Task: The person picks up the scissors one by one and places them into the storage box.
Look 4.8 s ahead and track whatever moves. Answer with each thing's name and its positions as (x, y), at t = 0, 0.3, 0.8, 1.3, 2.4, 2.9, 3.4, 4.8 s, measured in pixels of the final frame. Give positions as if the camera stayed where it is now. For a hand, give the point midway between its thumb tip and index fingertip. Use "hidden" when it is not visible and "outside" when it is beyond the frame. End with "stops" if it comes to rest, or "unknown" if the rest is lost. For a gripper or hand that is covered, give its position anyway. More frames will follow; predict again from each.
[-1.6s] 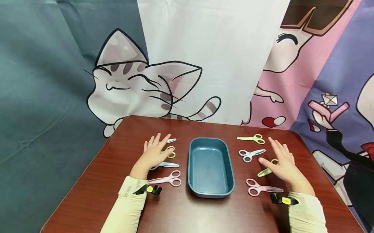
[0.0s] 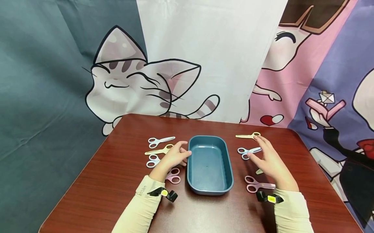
right hand: (251, 146) (239, 151) (228, 160) (229, 161) (252, 139) (252, 134) (249, 137) (249, 133)

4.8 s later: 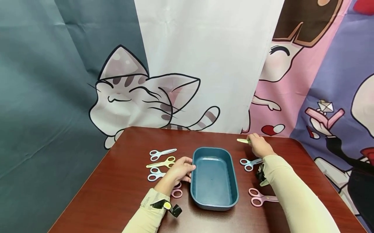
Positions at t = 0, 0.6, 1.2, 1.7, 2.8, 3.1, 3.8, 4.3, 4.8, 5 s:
yellow-green scissors: (248, 142) (233, 137) (218, 146) (213, 154) (211, 165) (212, 167) stops
right hand: (250, 143) (235, 139) (219, 148) (213, 156) (212, 167) (213, 168) (213, 156) (242, 144) (255, 163) (256, 164)

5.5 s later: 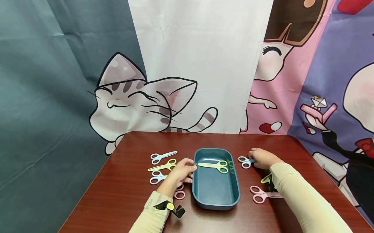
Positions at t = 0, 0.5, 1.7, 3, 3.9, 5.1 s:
light blue scissors: (250, 161) (243, 153) (212, 163) (210, 173) stops
right hand: (254, 162) (248, 155) (217, 167) (214, 175) (216, 161) (274, 176)

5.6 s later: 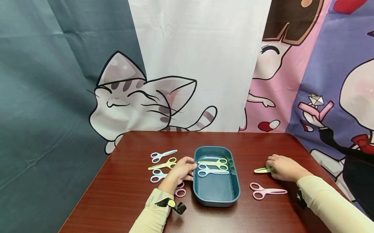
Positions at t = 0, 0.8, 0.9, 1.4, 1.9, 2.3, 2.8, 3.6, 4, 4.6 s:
yellow-green scissors: (268, 170) (246, 160) (243, 159) (225, 161) (217, 169) (214, 174) (214, 179) stops
right hand: (272, 172) (249, 163) (245, 162) (229, 164) (219, 171) (217, 177) (217, 181) (217, 182) (216, 181) (218, 166)

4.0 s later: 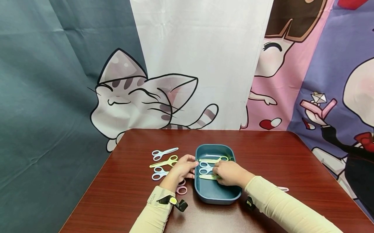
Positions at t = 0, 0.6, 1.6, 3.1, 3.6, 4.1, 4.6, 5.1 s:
pink scissors: (282, 189) (282, 189) (267, 189) (248, 171) (233, 170) (223, 173) (216, 179) (216, 184)
right hand: (217, 179) (220, 164) (267, 191) (249, 174) (234, 173) (223, 174) (217, 180) (218, 185)

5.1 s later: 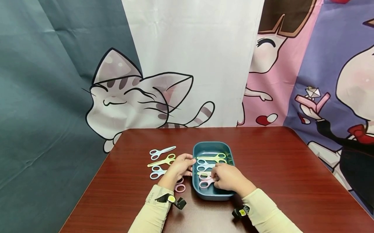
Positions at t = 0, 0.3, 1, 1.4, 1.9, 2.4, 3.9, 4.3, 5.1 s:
teal storage box: (214, 171) (214, 171) (214, 171) (214, 171) (214, 171) (215, 164) (212, 162) stops
light blue scissors: (161, 152) (161, 152) (161, 152) (161, 152) (161, 152) (161, 152) (164, 150) (162, 149) (179, 138)
left hand: (195, 160) (195, 160) (195, 160) (195, 160) (195, 160) (195, 155) (163, 149) (160, 150) (177, 139)
right hand: (215, 182) (215, 183) (214, 183) (225, 153) (232, 162) (230, 154) stops

